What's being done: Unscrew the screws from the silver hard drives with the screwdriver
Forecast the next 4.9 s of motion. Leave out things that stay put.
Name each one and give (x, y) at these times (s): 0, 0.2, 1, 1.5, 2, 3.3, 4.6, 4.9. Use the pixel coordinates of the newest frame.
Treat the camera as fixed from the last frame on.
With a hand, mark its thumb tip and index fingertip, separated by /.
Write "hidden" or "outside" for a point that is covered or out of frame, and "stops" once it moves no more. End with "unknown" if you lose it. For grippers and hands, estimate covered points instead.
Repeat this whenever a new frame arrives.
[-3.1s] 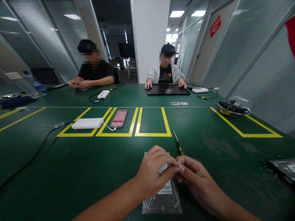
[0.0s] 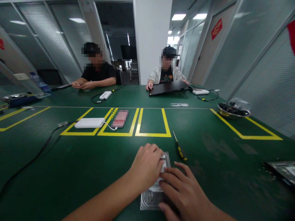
black and yellow screwdriver: (179, 148) (179, 148) (179, 148) (179, 147) (193, 135) (178, 136) (173, 139) (174, 139)
left hand: (162, 160)/(164, 157) (167, 163)/(167, 156) (169, 162)/(168, 156) (170, 171)/(168, 157) stops
right hand: (161, 202)/(158, 187) (172, 174)/(170, 176) (179, 156)/(180, 157) (181, 154)/(180, 149) (200, 129)/(198, 129) (178, 136)/(183, 122) (177, 135)/(175, 128) (176, 135)/(173, 128)

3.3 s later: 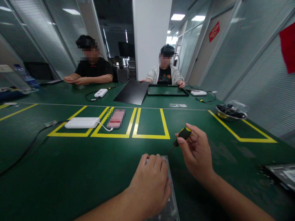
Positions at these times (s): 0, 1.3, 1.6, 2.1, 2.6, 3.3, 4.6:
black and yellow screwdriver: (179, 140) (176, 144) (176, 144) (175, 142) (174, 142) (175, 145) (174, 145)
left hand: (170, 179)/(167, 164) (170, 179)/(167, 164) (171, 179)/(167, 164) (170, 179)/(167, 163) (171, 179)/(167, 164) (170, 179)/(167, 165) (166, 162)/(166, 156)
right hand: (180, 140)/(185, 125) (179, 140)/(177, 132) (178, 139)/(176, 132) (180, 140)/(177, 131) (180, 141)/(175, 130) (178, 143)/(176, 134) (177, 146)/(177, 137)

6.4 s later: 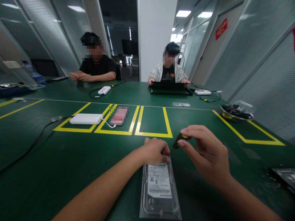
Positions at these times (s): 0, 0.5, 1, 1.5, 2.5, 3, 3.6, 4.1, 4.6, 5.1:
right hand: (182, 141)/(181, 134) (183, 142)/(180, 134) (183, 141)/(180, 133) (182, 141)/(183, 134) (181, 141)/(182, 133) (185, 138)/(179, 130) (181, 140)/(180, 131) (186, 138)/(178, 129) (182, 139)/(180, 132) (184, 139)/(182, 132)

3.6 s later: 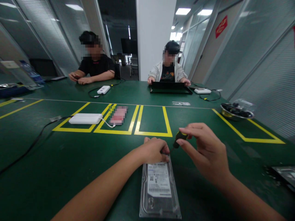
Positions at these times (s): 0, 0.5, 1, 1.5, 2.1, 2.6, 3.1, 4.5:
black and yellow screwdriver: (178, 141) (177, 139) (176, 141) (176, 141) (176, 141) (177, 140) (189, 135) (190, 146)
right hand: (181, 139)/(179, 130) (185, 137)/(177, 128) (182, 139)/(179, 131) (183, 139)/(181, 131) (181, 139)/(180, 130) (179, 139)/(180, 127) (192, 131)/(196, 121) (192, 154)/(193, 149)

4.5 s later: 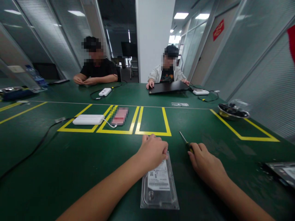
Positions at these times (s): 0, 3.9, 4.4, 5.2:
left hand: (167, 156)/(165, 156) (178, 210)/(177, 174) (178, 209)/(176, 174) (168, 185)/(170, 171)

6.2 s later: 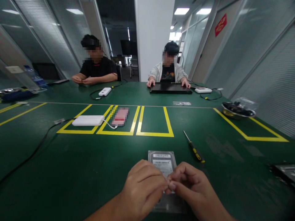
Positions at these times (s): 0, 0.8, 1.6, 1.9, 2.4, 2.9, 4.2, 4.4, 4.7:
silver hard drive: (164, 179) (163, 179) (166, 167) stops
left hand: (163, 185)/(170, 187) (152, 162)/(150, 164) (146, 150)/(143, 147) (150, 156)/(148, 155) (153, 164)/(152, 164) (153, 165)/(155, 166) (155, 168)/(154, 166) (155, 168)/(154, 167) (153, 167)/(153, 168)
right hand: (169, 182)/(173, 185) (157, 217)/(155, 190) (165, 193)/(158, 178) (166, 194)/(158, 180) (165, 196)/(156, 182) (165, 195)/(156, 182) (165, 195)/(155, 180) stops

